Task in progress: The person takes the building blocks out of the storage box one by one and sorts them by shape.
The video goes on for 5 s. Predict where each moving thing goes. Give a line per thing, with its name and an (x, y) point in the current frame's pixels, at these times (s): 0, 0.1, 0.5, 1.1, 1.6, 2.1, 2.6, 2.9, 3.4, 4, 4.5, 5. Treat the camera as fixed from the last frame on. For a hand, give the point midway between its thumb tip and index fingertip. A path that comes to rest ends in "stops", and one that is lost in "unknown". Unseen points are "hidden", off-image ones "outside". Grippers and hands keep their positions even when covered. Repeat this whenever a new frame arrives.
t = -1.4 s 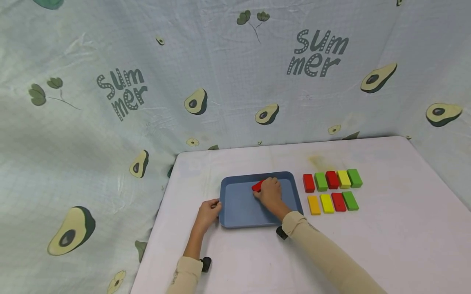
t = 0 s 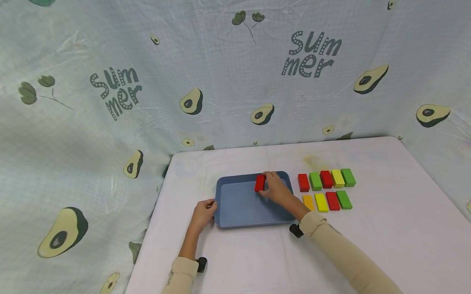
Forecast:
red rectangular block: (260, 184) (260, 183) (261, 185) (267, 187) (279, 186) (287, 183) (299, 181) (306, 182) (314, 183) (328, 186) (342, 186) (353, 191)
right hand: (258, 183) (258, 183) (259, 185) (266, 187) (278, 185) (285, 183) (298, 181) (305, 181) (312, 184) (326, 186) (340, 187) (350, 191)

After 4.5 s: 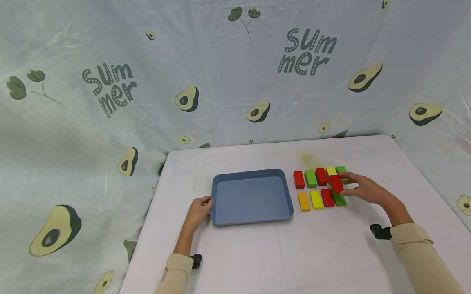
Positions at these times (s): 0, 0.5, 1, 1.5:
red rectangular block: (336, 184) (347, 189) (350, 194) (349, 194)
right hand: (334, 184) (345, 189) (347, 194) (347, 194)

